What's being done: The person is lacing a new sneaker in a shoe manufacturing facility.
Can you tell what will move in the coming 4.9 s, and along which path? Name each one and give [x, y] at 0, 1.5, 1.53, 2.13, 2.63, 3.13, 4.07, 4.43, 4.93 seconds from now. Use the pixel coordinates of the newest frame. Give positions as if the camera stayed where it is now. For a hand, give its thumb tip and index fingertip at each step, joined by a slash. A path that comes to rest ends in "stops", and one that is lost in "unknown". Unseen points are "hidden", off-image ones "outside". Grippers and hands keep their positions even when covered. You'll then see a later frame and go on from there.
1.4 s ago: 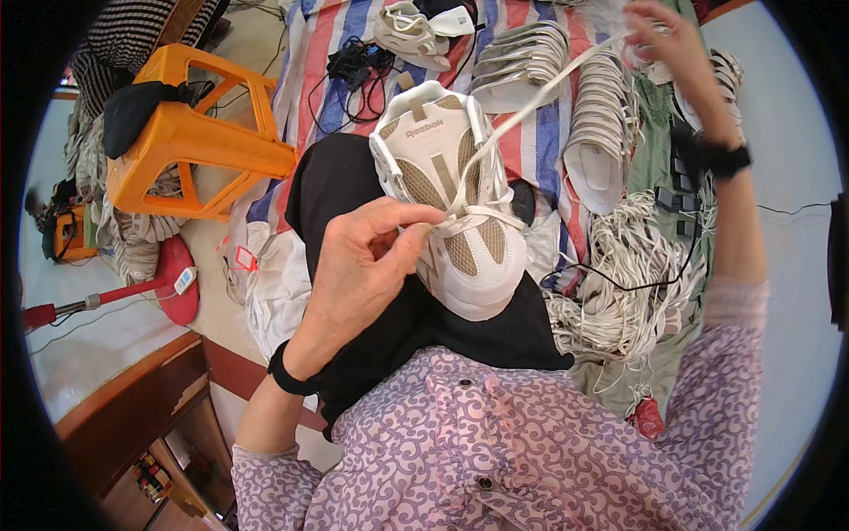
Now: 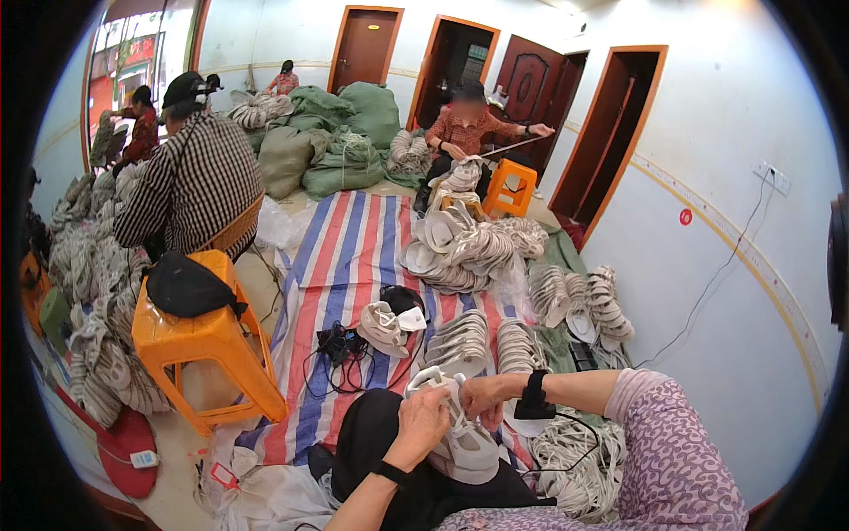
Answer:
white and beige sneaker: [458, 431] [451, 430] [451, 429] stops
flat white shoelace: [458, 422] [459, 424] [461, 423] [451, 419] [436, 427] [427, 428] [467, 421] [449, 426] [426, 436]
left hand: [442, 406]/[446, 393] [450, 394]/[454, 397] [450, 393]/[454, 396] [342, 378]/[348, 370] [121, 331]/[123, 309] unknown
right hand: [471, 419]/[474, 421] [486, 422]/[483, 418] [484, 425]/[482, 422] [483, 416]/[486, 414] [489, 401]/[485, 403] [480, 398]/[472, 399] [517, 384]/[519, 389] [565, 338]/[566, 344] [576, 415]/[577, 409]

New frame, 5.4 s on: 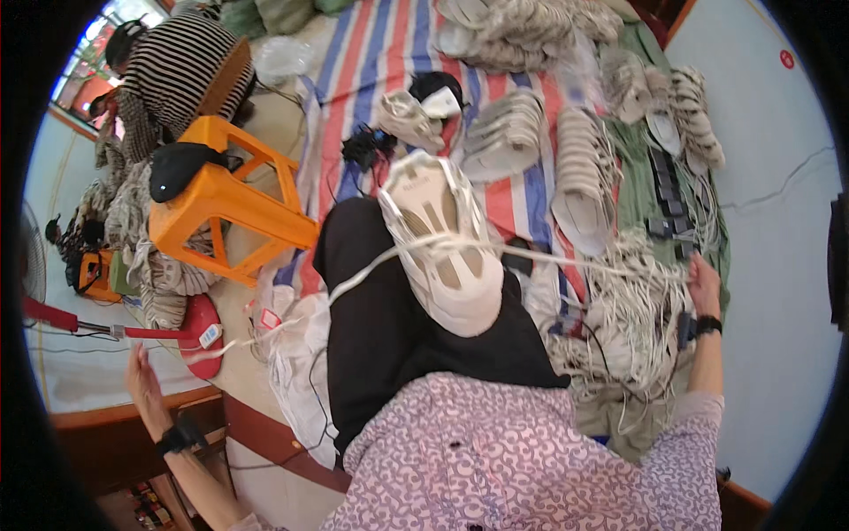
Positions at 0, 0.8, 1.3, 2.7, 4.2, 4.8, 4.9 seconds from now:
flat white shoelace: [442, 243] [447, 254] [443, 247] [449, 250] [417, 269] [434, 251] [443, 241]
left hand: [135, 347]/[136, 340] [396, 246]/[399, 249] [379, 242]/[386, 254] [405, 261]/[410, 260] [373, 249]/[383, 233] [377, 250]/[396, 238] [383, 251]/[402, 234]
right hand: [695, 252]/[693, 256] [509, 232]/[506, 247] [515, 223]/[511, 235] [489, 228]/[493, 241] [424, 253]/[421, 245] [507, 123]/[489, 110] [586, 75]/[581, 72]

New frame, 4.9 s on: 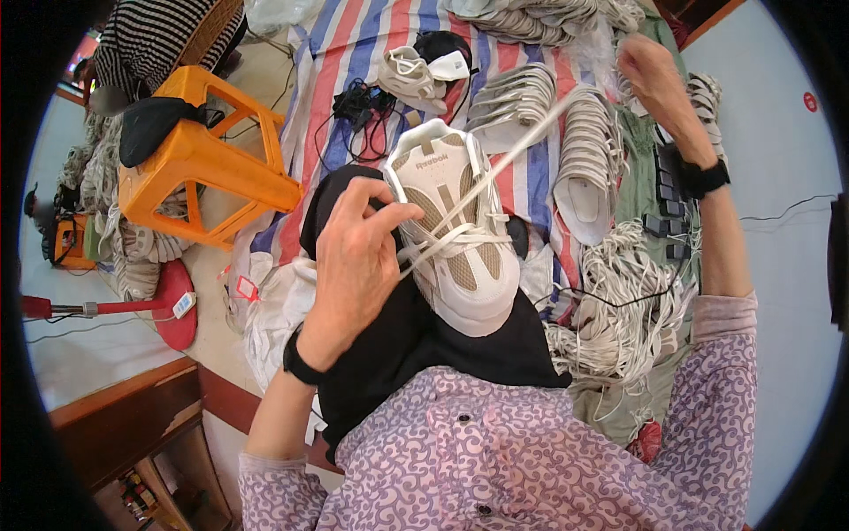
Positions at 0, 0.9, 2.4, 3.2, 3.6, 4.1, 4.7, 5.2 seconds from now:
flat white shoelace: [451, 223] [445, 234] [478, 226] [456, 218] [446, 214] [440, 206] [448, 225] [434, 227]
left hand: [382, 233]/[407, 215] [392, 269]/[402, 277] [469, 212]/[477, 199] [413, 176]/[416, 174] [390, 203]/[396, 201] [279, 205]/[283, 200] [128, 310]/[131, 313] [138, 301]/[137, 295]
right hand: [622, 63]/[617, 59] [515, 117]/[509, 117] [487, 222]/[485, 221] [487, 239]/[491, 229] [480, 231]/[484, 214] [486, 216]/[496, 217] [492, 209]/[515, 213] [476, 189]/[477, 180]

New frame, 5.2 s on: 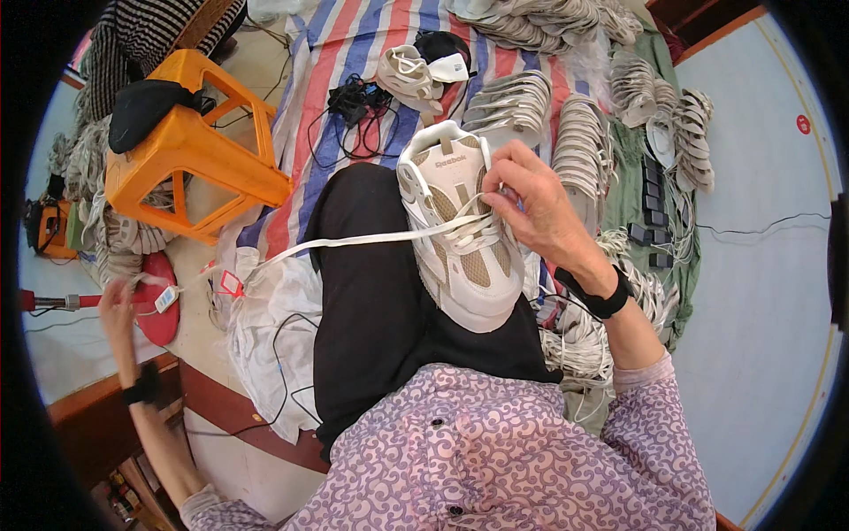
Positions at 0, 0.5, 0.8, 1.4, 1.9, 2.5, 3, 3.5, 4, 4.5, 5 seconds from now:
flat white shoelace: [440, 230] [468, 228] [469, 223] [461, 223] [479, 213] [436, 201] [461, 216] [446, 202] [448, 197] [378, 184] [364, 228]
left hand: [122, 287]/[122, 279] [408, 267]/[416, 233] [404, 235]/[401, 234] [359, 244]/[360, 256] [171, 99]/[169, 135] [200, 129]/[209, 139] [172, 150]/[184, 160] [122, 138]/[128, 144] [120, 165]/[128, 165] [52, 185]/[58, 180] [64, 304]/[70, 314]
right hand: [491, 197]/[494, 189] [495, 188]/[497, 190] [488, 179]/[487, 179] [509, 175]/[508, 177] [515, 229]/[508, 223] [474, 219]/[474, 217] [513, 156]/[508, 160] [487, 223]/[470, 207] [488, 216]/[485, 206] [501, 226]/[487, 210] [471, 218]/[475, 217]

